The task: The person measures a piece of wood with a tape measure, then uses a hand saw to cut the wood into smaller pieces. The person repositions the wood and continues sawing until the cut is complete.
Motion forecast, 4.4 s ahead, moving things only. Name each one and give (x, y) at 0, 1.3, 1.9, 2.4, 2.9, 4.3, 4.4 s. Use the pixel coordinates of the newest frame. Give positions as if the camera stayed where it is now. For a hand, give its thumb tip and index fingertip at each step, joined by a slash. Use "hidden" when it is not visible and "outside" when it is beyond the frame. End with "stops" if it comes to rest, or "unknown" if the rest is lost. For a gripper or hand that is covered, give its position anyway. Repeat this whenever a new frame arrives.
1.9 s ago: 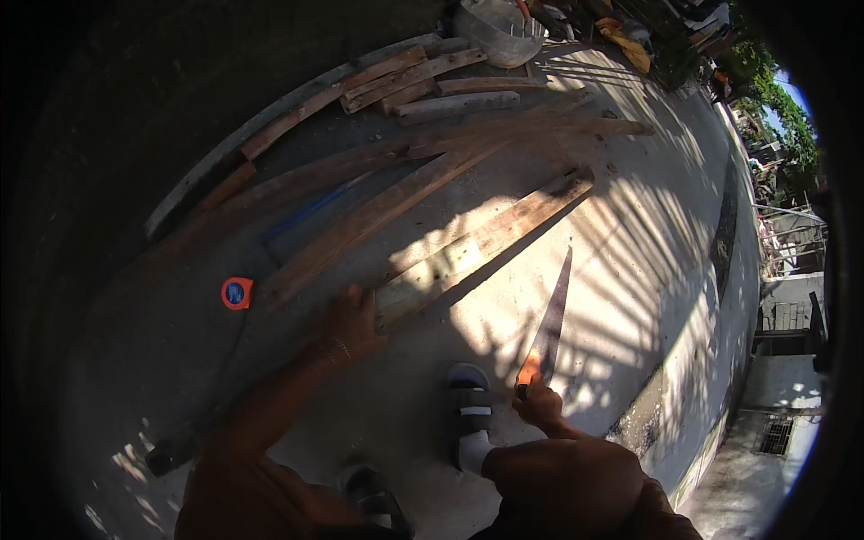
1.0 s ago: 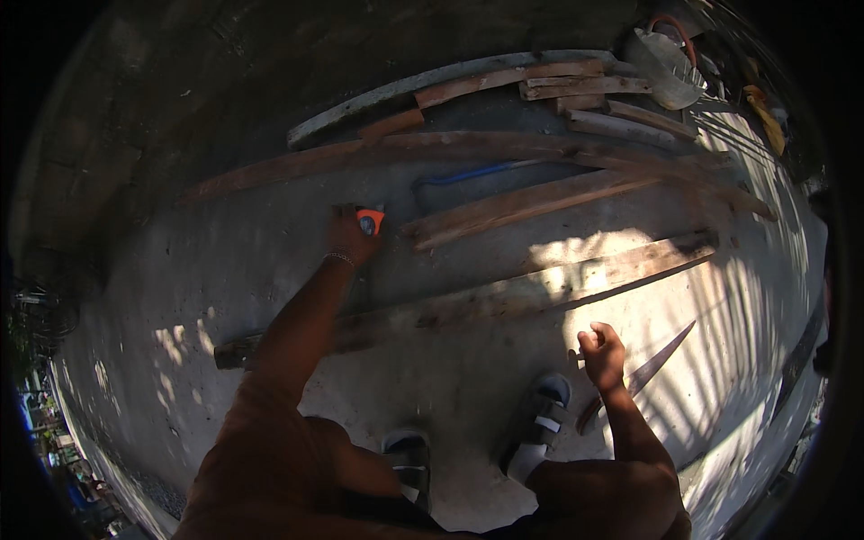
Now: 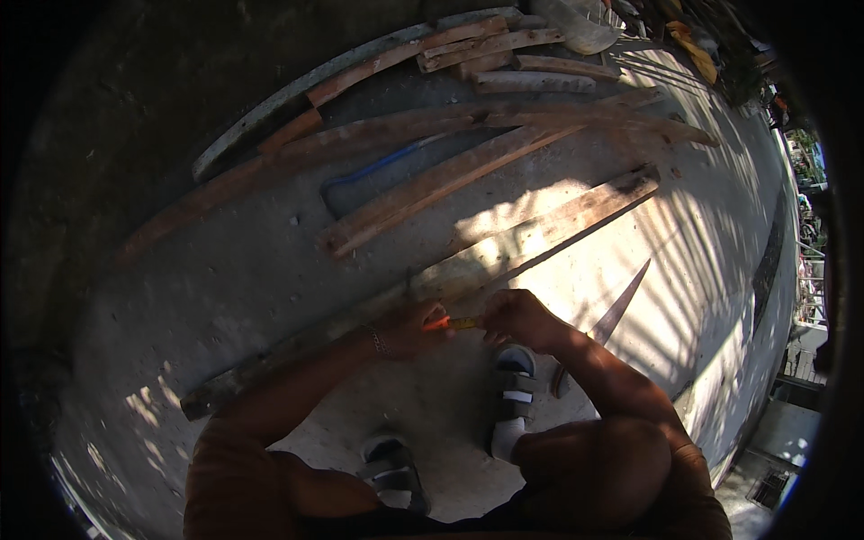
orange tape measure: (435, 320) (325, 342) (371, 311) (367, 324) (382, 313) (227, 393) (226, 395)
left hand: (451, 334)/(442, 315) (344, 325)/(335, 335) (396, 295)/(383, 297) (396, 308)/(381, 319) (409, 301)/(394, 303) (242, 387)/(237, 388) (238, 388)/(234, 389)
right hand: (479, 321)/(483, 322) (571, 276)/(572, 279) (549, 322)/(547, 329) (541, 328)/(541, 336) (541, 328)/(541, 335) (548, 314)/(549, 321) (548, 311)/(550, 319)

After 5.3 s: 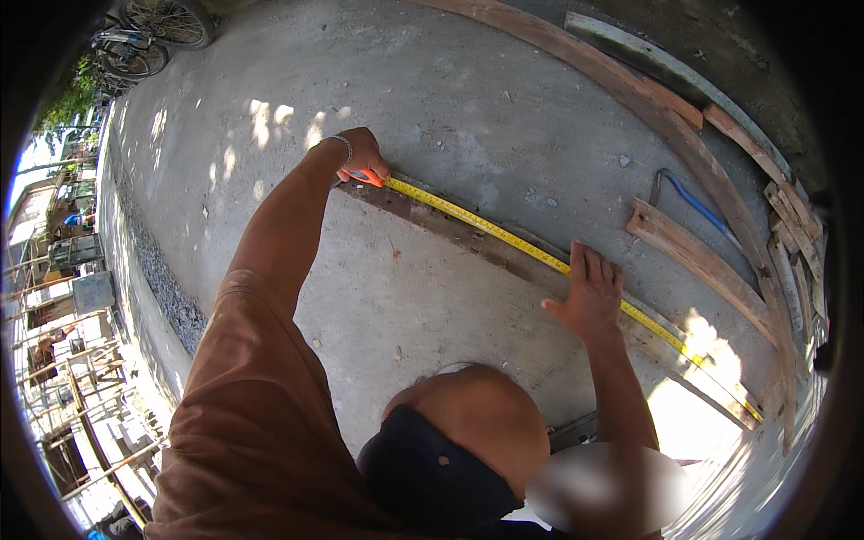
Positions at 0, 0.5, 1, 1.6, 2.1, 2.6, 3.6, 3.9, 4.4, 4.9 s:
orange tape measure: (363, 174) (379, 192) (455, 220) (452, 259) (458, 260) (461, 254) (473, 262) (486, 268) (497, 273) (497, 270)
weathered wooden plank with a dark end: (574, 277) (592, 285) (687, 376) (691, 370) (686, 364) (680, 366) stops
left hand: (385, 180)/(368, 173) (381, 197)/(379, 188) (461, 221)/(457, 217) (458, 262)/(461, 262) (465, 265)/(463, 264) (469, 263)/(464, 257) (476, 271)/(476, 258) (487, 275)/(485, 263) (500, 288)/(487, 271) (504, 289)/(490, 273)
right hand: (552, 304)/(579, 246) (609, 327)/(628, 281) (693, 397)/(709, 364) (701, 402)/(724, 356) (666, 398)/(685, 365) (667, 388)/(686, 361) (659, 387)/(683, 359) stops

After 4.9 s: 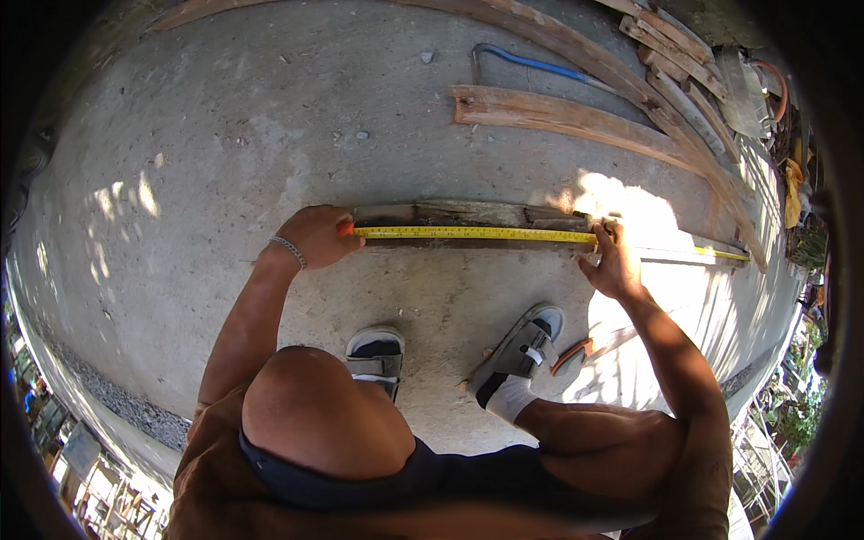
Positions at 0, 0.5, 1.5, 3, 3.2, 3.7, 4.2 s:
orange tape measure: (344, 228) (347, 229) (352, 229) (357, 236) (359, 234) (358, 235) (394, 275)
left hand: (358, 242)/(341, 234) (351, 237)/(339, 233) (357, 237)/(344, 230) (363, 240)/(351, 230) (363, 241)/(350, 230) (363, 241)/(349, 231) (405, 289)/(383, 276)
right hand: (581, 261)/(598, 223) (582, 261)/(598, 223) (473, 226)/(492, 197) (452, 224)/(487, 196) (452, 224)/(487, 197) (454, 225)/(487, 197) (444, 227)/(475, 197)

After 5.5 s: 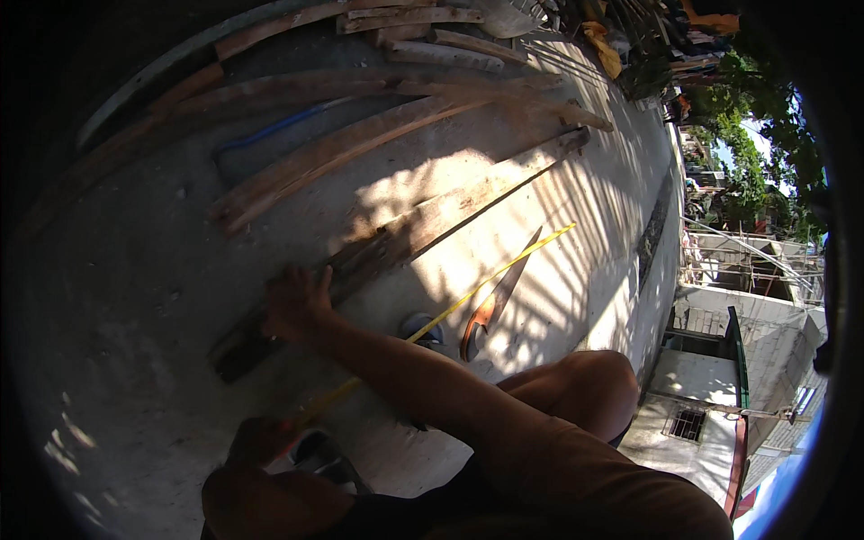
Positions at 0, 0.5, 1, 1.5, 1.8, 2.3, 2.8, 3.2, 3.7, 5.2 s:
orange tape measure: (281, 429) (253, 444) (123, 221) (123, 195) stops
hand saw with orange handle: (502, 292) (502, 292) (502, 292) (502, 292) (502, 292) (502, 292) (502, 292) (502, 292) (497, 280) (463, 415)
weathered wooden plank with a dark end: (412, 232) (412, 232) (412, 232) (412, 232) (395, 239) (417, 228) (419, 225) (437, 223) (479, 228) (480, 243)
left hand: (304, 433)/(292, 430) (273, 447)/(238, 424) (149, 231)/(101, 197) (244, 330)/(212, 289) (265, 360)/(242, 318) (275, 333)/(231, 338) (273, 326)/(231, 334) (269, 328)/(235, 341) (316, 311)/(259, 332) (349, 325)/(304, 334)
right hand: (268, 329)/(277, 287) (275, 325)/(284, 282) (287, 319)/(290, 284) (284, 321)/(287, 285) (281, 320)/(287, 284) (283, 317)/(291, 274) (284, 320)/(287, 276) (467, 263)/(479, 227) (442, 323)/(462, 318) (520, 478)/(527, 445)

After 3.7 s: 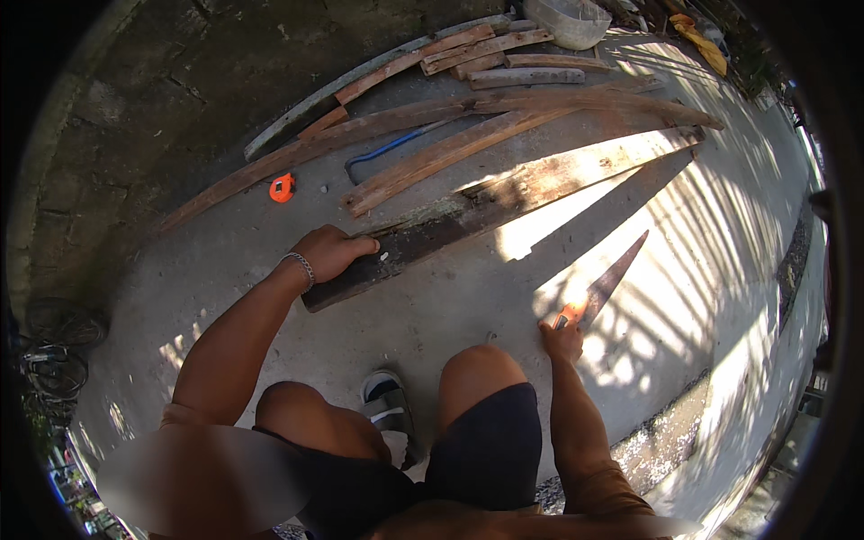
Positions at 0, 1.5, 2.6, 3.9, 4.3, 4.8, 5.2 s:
hand saw with orange handle: (602, 289) (472, 356) (479, 371) (445, 327) (482, 382) (461, 358) (415, 279)
weathered wooden plank with a dark end: (506, 196) (533, 212) (538, 207) (541, 213) (543, 207) stops
left hand: (377, 246)/(348, 265) (409, 269)/(387, 282) (412, 266)/(389, 277) (418, 264)/(394, 278) (419, 265)/(394, 270) stops
right hand: (543, 326)/(567, 326) (523, 460)/(541, 422) (540, 477)/(547, 434) (511, 425)/(512, 378) (536, 486)/(546, 439) (523, 464)/(530, 419) (487, 380)/(486, 334)

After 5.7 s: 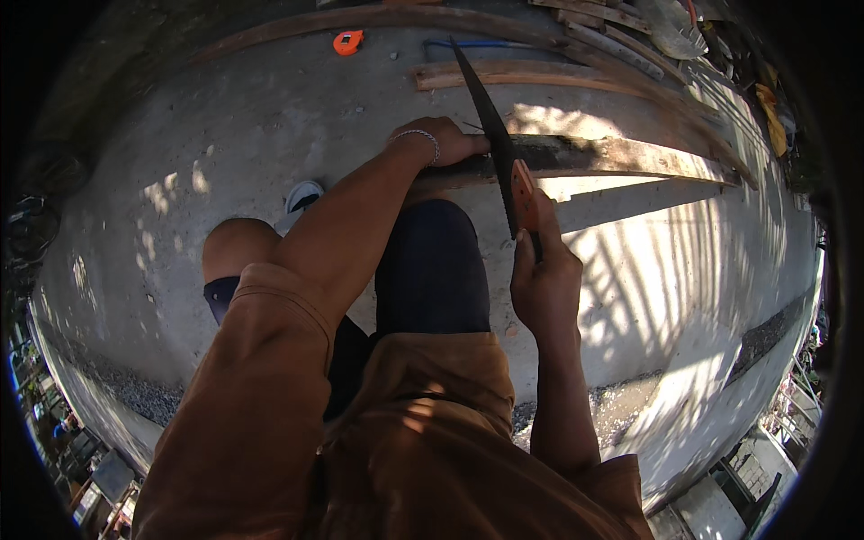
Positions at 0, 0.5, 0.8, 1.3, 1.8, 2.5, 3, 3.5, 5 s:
hand saw with orange handle: (502, 146) (501, 144) (504, 145) (520, 191) (530, 225) (504, 136) (508, 132) (586, 109) (576, 53)
weathered wooden plank with a dark end: (591, 157) (590, 156) (594, 157) (594, 157) (595, 157) (595, 155) (601, 156) (601, 155) (614, 158)
left hand: (489, 147)/(449, 155) (494, 151)/(452, 150) (472, 195)/(447, 151) (467, 192)/(447, 166) (470, 192)/(451, 167) (469, 191)/(453, 150) (483, 175)/(462, 118) (484, 138)/(472, 135) (498, 178)/(467, 127)
right hand: (526, 259)/(542, 214) (531, 253)/(546, 202) (529, 247)/(547, 196) (544, 317)/(562, 270) (552, 338)/(572, 284) (533, 238)/(547, 182) (533, 222)/(550, 171) (565, 209)/(594, 172) (544, 115)/(550, 114)

